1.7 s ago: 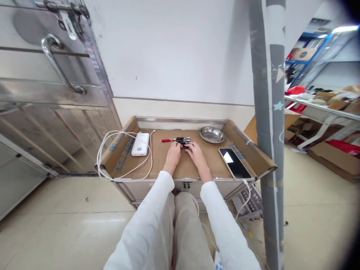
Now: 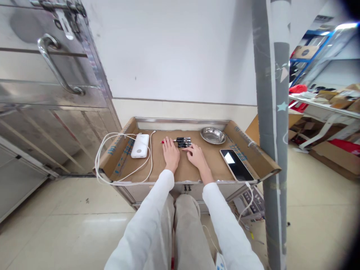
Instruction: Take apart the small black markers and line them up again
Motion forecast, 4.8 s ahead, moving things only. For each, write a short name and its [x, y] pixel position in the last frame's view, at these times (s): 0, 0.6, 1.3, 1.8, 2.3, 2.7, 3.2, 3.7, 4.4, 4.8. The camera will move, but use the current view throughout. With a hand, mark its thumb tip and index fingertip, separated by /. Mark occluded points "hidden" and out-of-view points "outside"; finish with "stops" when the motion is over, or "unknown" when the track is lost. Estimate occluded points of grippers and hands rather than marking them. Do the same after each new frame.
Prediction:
red-capped marker: [168, 141] [174, 140] [186, 145] [181, 143] [188, 148] stops
left hand: [175, 147]/[173, 139] [177, 144]/[177, 142] [185, 145]/[183, 140] [178, 142]/[177, 140] [185, 151]/[186, 151] [182, 149]/[184, 148] [186, 152]/[187, 152] [181, 150]/[183, 150] [174, 148]/[175, 145] [173, 148]/[174, 145]
right hand: [190, 152]/[183, 150] [193, 148]/[189, 139] [188, 149]/[185, 144] [190, 148]/[186, 146] [192, 148]/[189, 146] [189, 151]/[185, 149] [192, 153]/[188, 150] [194, 151]/[190, 152] [197, 150]/[194, 150] [196, 150]/[193, 150]

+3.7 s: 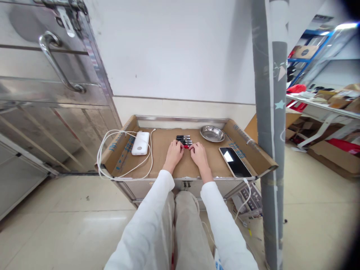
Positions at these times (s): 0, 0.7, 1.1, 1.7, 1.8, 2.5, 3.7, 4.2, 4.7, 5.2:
left hand: [181, 148]/[183, 148] [174, 146]/[174, 143] [172, 146]/[174, 143] [173, 146]/[175, 144] [178, 148]/[180, 147] [182, 146]/[184, 145] [183, 142]/[186, 141] [184, 143]/[187, 143] [183, 145]/[186, 142] [187, 147]/[187, 146]
right hand: [194, 148]/[190, 150] [196, 148]/[193, 148] [196, 148]/[193, 148] [194, 146]/[191, 145] [194, 147]/[190, 147] [191, 149]/[189, 149] [191, 144]/[187, 143] [190, 145]/[186, 144] [190, 143]/[187, 143] [194, 142]/[192, 142]

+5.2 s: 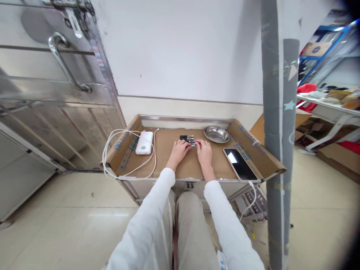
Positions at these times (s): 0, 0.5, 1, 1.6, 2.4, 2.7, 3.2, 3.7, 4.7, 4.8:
red-capped marker: [190, 143] [188, 142] [182, 140] [169, 142] stops
left hand: [190, 147]/[190, 146] [187, 143]/[188, 141] [183, 141]/[183, 139] [172, 142]/[173, 142] [185, 146]/[186, 145] [185, 146]/[186, 146] [187, 147]/[188, 147] [188, 147]/[191, 143] [188, 144]/[188, 142] [186, 143]/[187, 141]
right hand: [198, 142]/[196, 142] [197, 143]/[194, 142] [193, 148]/[190, 135] [196, 147]/[192, 145] [195, 148]/[194, 146] [193, 147]/[192, 147] [192, 147]/[190, 147] [195, 144]/[193, 144] [192, 147]/[187, 138] [192, 149]/[189, 135]

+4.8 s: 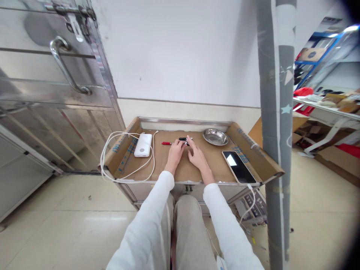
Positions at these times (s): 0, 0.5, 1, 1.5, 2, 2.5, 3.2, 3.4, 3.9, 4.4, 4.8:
small black marker: [183, 143] [171, 145] stops
left hand: [185, 145]/[185, 144] [175, 145]/[175, 144] [175, 146]/[175, 145] [174, 145]/[174, 145] [181, 148]/[184, 146] [183, 148]/[184, 146] [186, 148]/[186, 149] [186, 148]/[187, 148] [184, 148]/[188, 145] [190, 152]/[190, 148] [187, 148]/[187, 147]
right hand: [191, 151]/[188, 138] [193, 150]/[189, 143] [193, 149]/[189, 145] [194, 149]/[190, 146] [194, 149]/[191, 147] [193, 150]/[192, 148] [193, 148]/[190, 149] [192, 148]/[188, 148] [191, 148]/[188, 149] [196, 146]/[194, 145] [197, 146]/[195, 146]

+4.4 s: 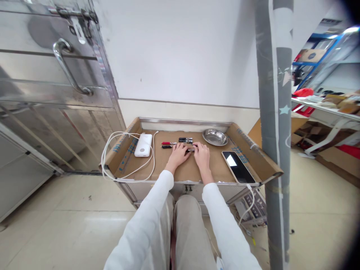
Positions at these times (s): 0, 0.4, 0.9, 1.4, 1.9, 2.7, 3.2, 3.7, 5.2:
small black marker: [189, 149] [188, 146] [180, 146] [170, 149] stops
left hand: [190, 153]/[190, 148] [187, 148]/[187, 147] [181, 147]/[181, 145] [172, 150]/[172, 147] [173, 149]/[173, 146] [182, 150]/[184, 148] [187, 146]/[186, 143] [186, 146]/[186, 145] [186, 147]/[189, 146]
right hand: [196, 146]/[193, 146] [197, 146]/[195, 146] [190, 153]/[189, 138] [192, 151]/[191, 142] [192, 150]/[189, 144] [193, 148]/[191, 142] [193, 148]/[193, 148] [194, 148]/[193, 148] [192, 147]/[190, 147]

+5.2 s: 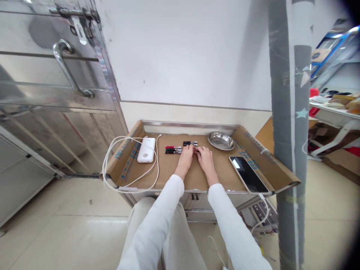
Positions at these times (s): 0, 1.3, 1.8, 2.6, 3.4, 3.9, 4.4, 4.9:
small black marker: [194, 149] [191, 146] [192, 147] [174, 154] [172, 153] stops
left hand: [191, 151]/[194, 150] [186, 151]/[188, 147] [184, 151]/[191, 146] [177, 155]/[178, 151] [176, 156]/[177, 152] [187, 156]/[187, 152] [192, 150]/[192, 150] [195, 152]/[197, 152]
right hand: [197, 151]/[195, 150] [202, 148]/[199, 147] [202, 148]/[198, 147] [199, 150]/[197, 143] [195, 149]/[189, 144] [199, 151]/[192, 144] [201, 150]/[199, 149] [201, 151]/[198, 152]

